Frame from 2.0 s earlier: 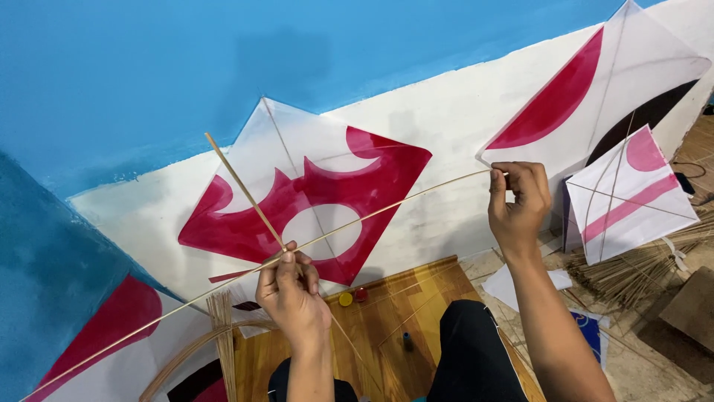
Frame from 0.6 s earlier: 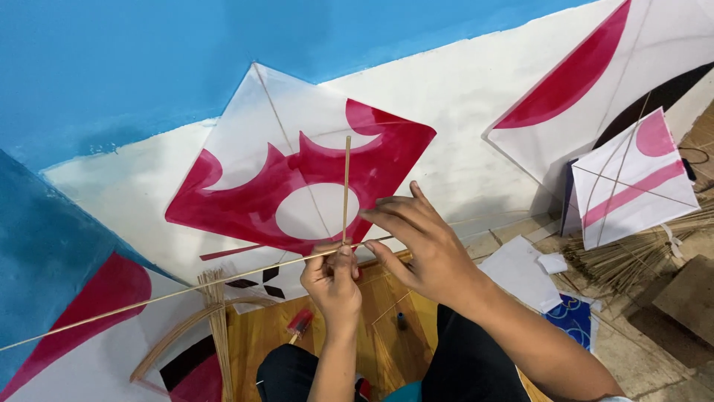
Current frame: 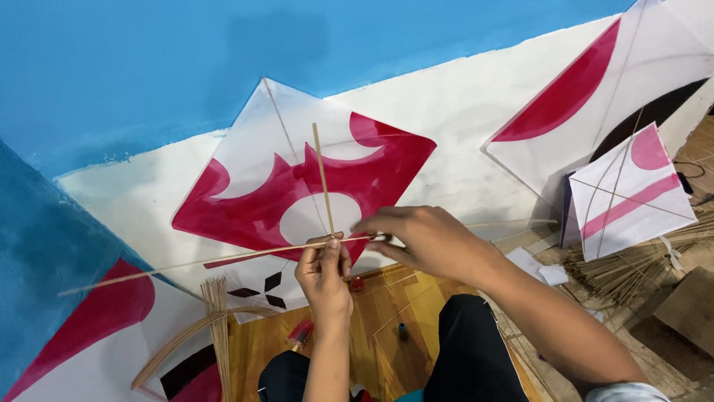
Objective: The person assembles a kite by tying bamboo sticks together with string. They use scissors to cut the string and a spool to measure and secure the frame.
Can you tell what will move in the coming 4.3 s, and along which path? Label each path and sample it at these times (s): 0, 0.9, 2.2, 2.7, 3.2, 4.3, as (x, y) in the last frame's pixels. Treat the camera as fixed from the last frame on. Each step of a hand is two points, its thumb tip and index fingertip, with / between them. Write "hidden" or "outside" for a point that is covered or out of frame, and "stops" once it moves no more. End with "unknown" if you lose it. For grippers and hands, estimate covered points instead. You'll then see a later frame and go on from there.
crossed bamboo kite frame: (334, 241) (307, 202) (348, 155) (346, 162) (338, 164) (314, 206)
left hand: (335, 240)/(341, 239) (309, 206)/(312, 206) (350, 333)/(355, 330) unknown
right hand: (371, 248)/(356, 237) (372, 330)/(361, 318) (392, 290)/(375, 285) (390, 291)/(375, 291) (384, 294)/(367, 294) (373, 332)/(357, 329)

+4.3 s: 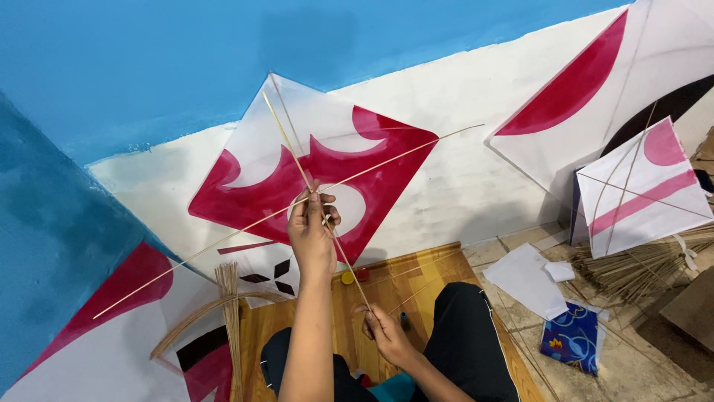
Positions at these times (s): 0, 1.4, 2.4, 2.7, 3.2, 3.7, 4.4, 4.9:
crossed bamboo kite frame: (314, 193) (327, 238) (315, 265) (309, 264) (296, 242) (271, 245) (260, 242) (259, 250)
thread spool with blue ends: (405, 322) (405, 322) (393, 308) (390, 305) (342, 256) (318, 257) (319, 253) (314, 264)
left hand: (315, 196)/(320, 184) (326, 235)/(333, 232) (315, 266)/(319, 265) (309, 264)/(311, 263) (296, 241)/(298, 238) (271, 246)/(273, 240) (260, 241)/(262, 236) (257, 252)/(259, 247)
right hand: (368, 314)/(353, 311) (394, 237)/(383, 235) (405, 328)/(406, 326) (402, 298)/(401, 303) (368, 245)/(354, 257) (339, 248)/(333, 242) (354, 250)/(350, 252) (382, 231)/(379, 231)

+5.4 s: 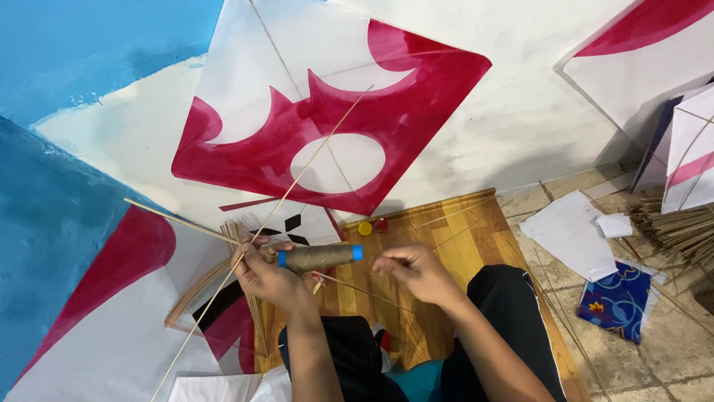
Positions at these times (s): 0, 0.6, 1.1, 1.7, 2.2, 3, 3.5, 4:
crossed bamboo kite frame: (247, 247) (254, 248) (284, 233) (332, 235) (331, 229) (334, 236) (309, 223) (220, 227)
thread spool with blue ends: (320, 257) (323, 260) (383, 232) (438, 299) hidden hidden (435, 300) (435, 300)
left hand: (245, 247)/(248, 239) (253, 247)/(257, 239) (283, 234)/(285, 227) (331, 235)/(334, 234) (331, 231)/(333, 228) (333, 235)/(336, 233) (311, 224)/(310, 217) (224, 227)/(226, 213)
right hand: (377, 262)/(375, 272) (398, 234)/(389, 226) (396, 243)/(402, 246) (438, 300)/(447, 302) (442, 304)/(449, 305) (440, 298)/(443, 305) (431, 275)/(434, 276) (401, 255)/(390, 253)

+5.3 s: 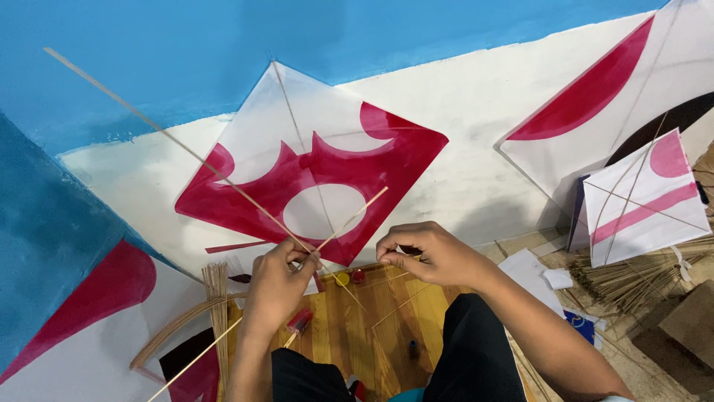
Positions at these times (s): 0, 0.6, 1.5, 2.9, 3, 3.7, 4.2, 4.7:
crossed bamboo kite frame: (315, 254) (337, 262) (336, 264) (328, 288) (316, 284) (297, 261) (284, 228) (292, 262)
left hand: (315, 256)/(317, 255) (336, 267)/(339, 264) (336, 276)/(337, 274) (328, 294)/(329, 296) (314, 291)/(316, 292) (296, 263)/(291, 262) (286, 227)/(278, 234) (287, 272)/(288, 273)
right hand: (381, 259)/(378, 262) (354, 263)/(349, 267) (347, 256)/(353, 262) (373, 243)/(362, 241) (373, 242)/(364, 239) (374, 255)/(371, 255) (378, 335)/(373, 335) (434, 256)/(419, 252)

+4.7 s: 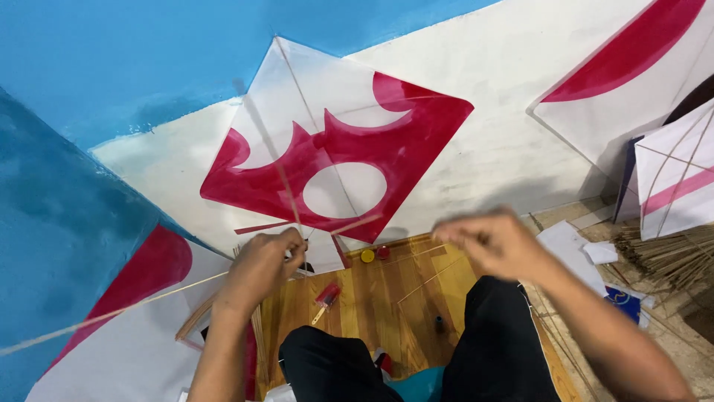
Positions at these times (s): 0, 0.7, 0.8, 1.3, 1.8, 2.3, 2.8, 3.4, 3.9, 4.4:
crossed bamboo kite frame: (303, 243) (355, 259) (354, 250) (332, 197) (329, 227) (368, 265) (337, 213) (334, 211) (354, 267) (350, 250)
left hand: (298, 253)/(300, 255) (352, 264)/(355, 262) (352, 254)/(354, 253) (328, 202)/(330, 205) (325, 230)/(329, 234) (359, 271)/(362, 272) (336, 217)/(336, 216) (332, 216)/(336, 211) (345, 268)/(352, 270) (349, 256)/(348, 247)
right hand: (449, 235)/(432, 231) (375, 145)/(369, 145) (377, 165)/(370, 166) (399, 274)/(391, 278) (450, 226)/(431, 234) (394, 143)/(387, 142) (385, 251)/(379, 255) (406, 324)/(391, 325) (412, 155)/(398, 148) (402, 253)/(385, 250)

